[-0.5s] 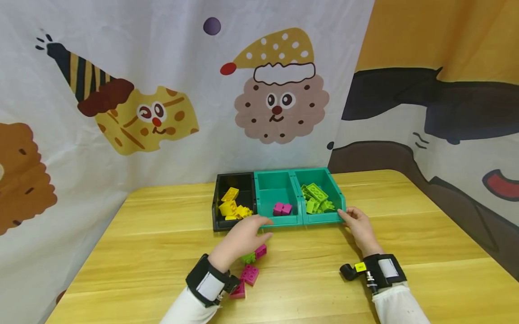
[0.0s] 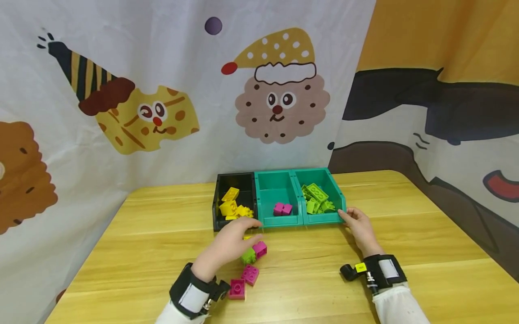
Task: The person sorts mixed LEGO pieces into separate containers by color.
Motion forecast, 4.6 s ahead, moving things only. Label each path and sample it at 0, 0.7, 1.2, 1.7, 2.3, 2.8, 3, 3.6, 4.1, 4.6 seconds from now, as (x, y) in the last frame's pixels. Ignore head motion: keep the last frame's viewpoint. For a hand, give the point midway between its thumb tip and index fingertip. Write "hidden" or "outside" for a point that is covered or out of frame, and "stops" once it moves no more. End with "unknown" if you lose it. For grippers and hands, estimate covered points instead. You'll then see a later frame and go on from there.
pink square LEGO brick: (237, 289) (237, 289) (239, 288) (240, 287) (243, 283) (240, 279) (239, 269) (238, 256) (240, 244) (255, 213)
left hand: (265, 232) (248, 247) (246, 281) (248, 286) (250, 294) (247, 287) (248, 277) (247, 256) (251, 245) (265, 214)

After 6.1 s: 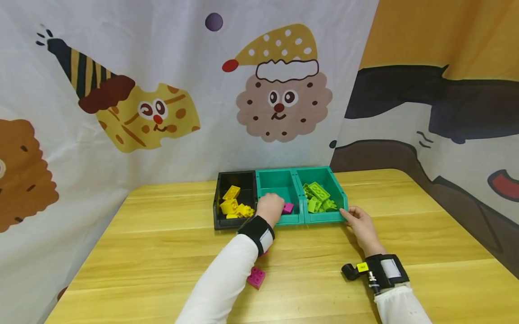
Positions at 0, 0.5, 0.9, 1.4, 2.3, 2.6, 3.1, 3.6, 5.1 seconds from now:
left hand: (281, 210) (284, 212) (282, 216) (281, 211) (274, 224) (272, 233) (265, 244) (258, 248) (269, 286)

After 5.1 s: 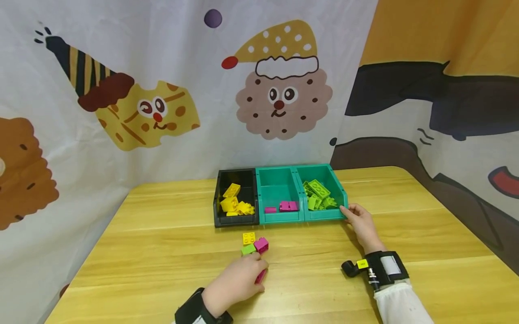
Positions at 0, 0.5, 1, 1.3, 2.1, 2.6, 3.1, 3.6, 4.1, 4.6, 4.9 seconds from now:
pink square LEGO brick: (259, 276) (259, 276) (264, 272) (264, 263) (254, 247) (256, 238) (262, 210) (270, 198) (277, 196) (279, 193) hidden
left hand: (269, 283) (266, 282) (271, 280) (271, 268) (261, 249) (263, 238) (269, 210) (276, 199) (282, 196) (280, 198) (280, 201)

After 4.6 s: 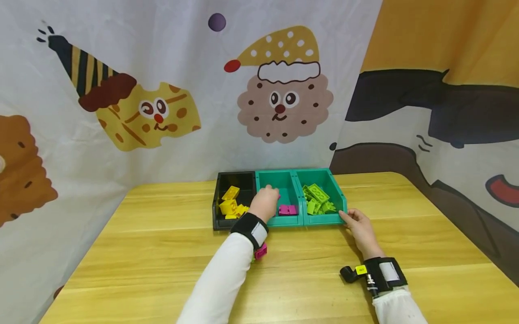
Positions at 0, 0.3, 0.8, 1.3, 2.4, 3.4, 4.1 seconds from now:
pink square LEGO brick: (279, 196) hidden hidden hidden (270, 208) stops
left hand: (279, 201) (280, 204) (281, 209) (281, 211) (281, 204) (259, 239) (257, 258)

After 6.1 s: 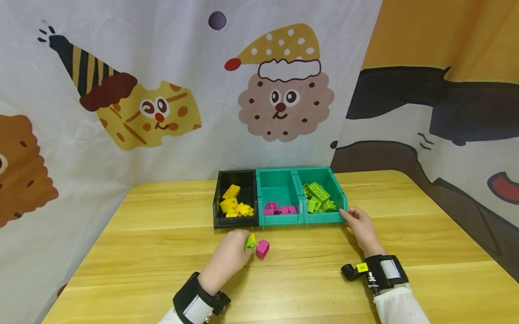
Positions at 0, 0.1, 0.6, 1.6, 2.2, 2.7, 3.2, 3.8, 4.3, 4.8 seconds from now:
lime green LEGO brick: (251, 244) (252, 243) (266, 230) (304, 194) (310, 194) hidden hidden hidden hidden hidden
left hand: (254, 249) (255, 249) (273, 227) (310, 193) (316, 194) (318, 197) (319, 199) (320, 202) (307, 198) (290, 218)

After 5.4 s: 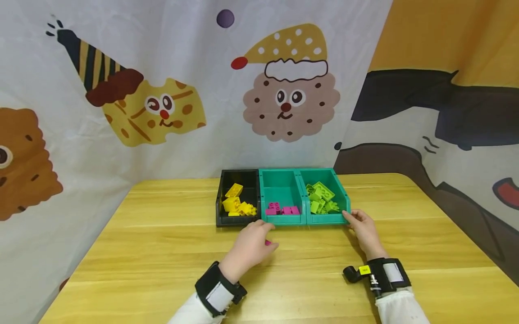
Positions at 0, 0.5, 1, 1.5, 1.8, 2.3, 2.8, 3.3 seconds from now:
tall pink LEGO brick: (268, 244) (267, 246) (268, 247) (267, 248) (270, 247) (270, 243) (267, 236) (268, 226)
left hand: (278, 238) (273, 244) (272, 250) (271, 250) (273, 246) (274, 242) (271, 236) (272, 226)

